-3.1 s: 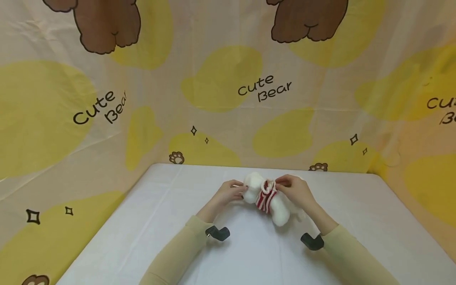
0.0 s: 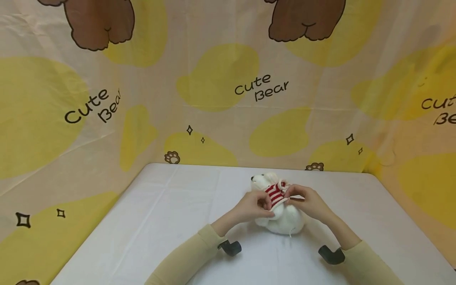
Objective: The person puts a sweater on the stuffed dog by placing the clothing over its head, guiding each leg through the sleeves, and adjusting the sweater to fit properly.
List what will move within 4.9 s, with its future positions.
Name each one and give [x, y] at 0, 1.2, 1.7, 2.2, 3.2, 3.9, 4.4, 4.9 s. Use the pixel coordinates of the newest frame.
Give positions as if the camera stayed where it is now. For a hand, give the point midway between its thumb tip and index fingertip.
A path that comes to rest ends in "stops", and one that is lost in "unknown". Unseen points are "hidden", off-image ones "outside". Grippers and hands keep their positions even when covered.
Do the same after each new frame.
left hand: [269, 213] [268, 210] [269, 219] [264, 191] [262, 207] [265, 216] [260, 196] [257, 195]
right hand: [283, 201] [282, 203] [278, 206] [278, 212] [279, 216] [281, 211] stops

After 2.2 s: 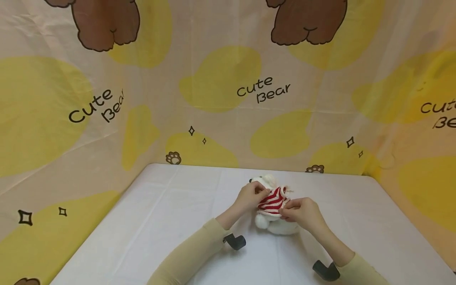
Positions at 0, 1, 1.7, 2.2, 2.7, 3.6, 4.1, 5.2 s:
left hand: [265, 192] [264, 208] [266, 217] [261, 197] [259, 196] [271, 210] stops
right hand: [279, 213] [280, 217] [282, 212] [284, 214] [284, 213] [284, 193] [281, 195] [280, 201]

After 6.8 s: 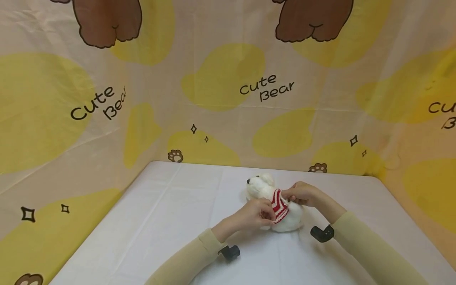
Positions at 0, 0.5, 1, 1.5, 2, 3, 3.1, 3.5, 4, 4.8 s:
red and white striped sweater: [279, 206] [278, 203] [279, 205] [279, 206] [276, 207] [270, 204] [270, 204] [268, 204] stops
left hand: [272, 224] [269, 211] [272, 208] [272, 211] [264, 217] [253, 211] [253, 211] [253, 211] [268, 190] [256, 205]
right hand: [283, 198] [285, 197] [282, 202] [280, 201] [283, 201] [286, 199] [286, 199] [286, 198] [287, 198] [278, 187]

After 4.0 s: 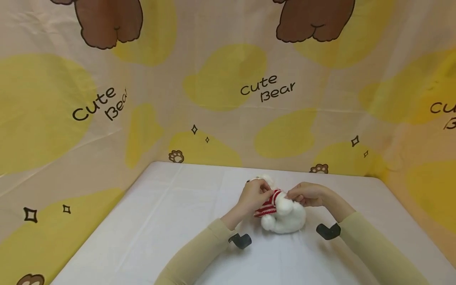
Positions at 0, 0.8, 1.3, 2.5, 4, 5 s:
red and white striped sweater: [268, 205] [266, 202] [270, 194] [279, 194] [275, 197] [278, 198]
left hand: [268, 191] [256, 205] [260, 198] [274, 198] [253, 182] [264, 192]
right hand: [288, 199] [279, 188] [279, 193] unknown

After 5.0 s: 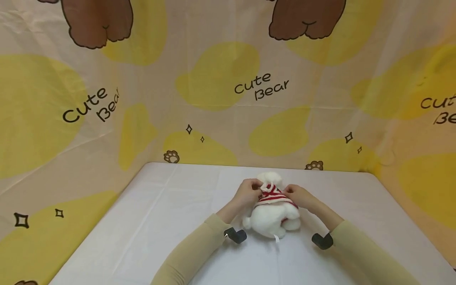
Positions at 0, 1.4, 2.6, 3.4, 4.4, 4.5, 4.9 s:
red and white striped sweater: [274, 196] [272, 198] [273, 199] [278, 200] [278, 203] stops
left hand: [260, 190] [259, 187] [268, 197] [273, 202] [268, 201] [267, 199] [263, 197]
right hand: [281, 194] [289, 210] [279, 205] [277, 202] [284, 211] [283, 213] [287, 215]

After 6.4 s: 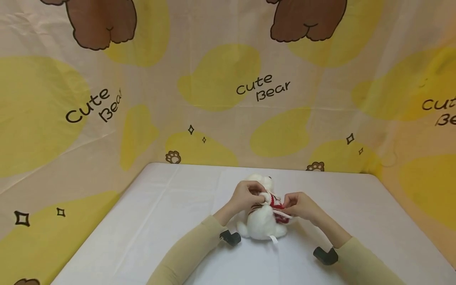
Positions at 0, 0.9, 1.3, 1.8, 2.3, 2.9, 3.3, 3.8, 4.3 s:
white stuffed dog: [264, 209] [264, 208] [264, 209] [265, 208] [264, 208] [275, 182] [274, 185] [266, 198] [265, 199]
red and white striped sweater: [275, 206] [271, 207] [272, 208] [274, 211] [272, 209] [274, 195] [272, 200] [275, 210] [274, 212]
left hand: [262, 196] [262, 194] [267, 188] [267, 189] [258, 194] [263, 187] [260, 190] [254, 199] [242, 189]
right hand: [280, 212] [274, 211] [282, 204] [277, 209] [271, 206] [278, 191] [279, 191] [276, 204] [280, 191]

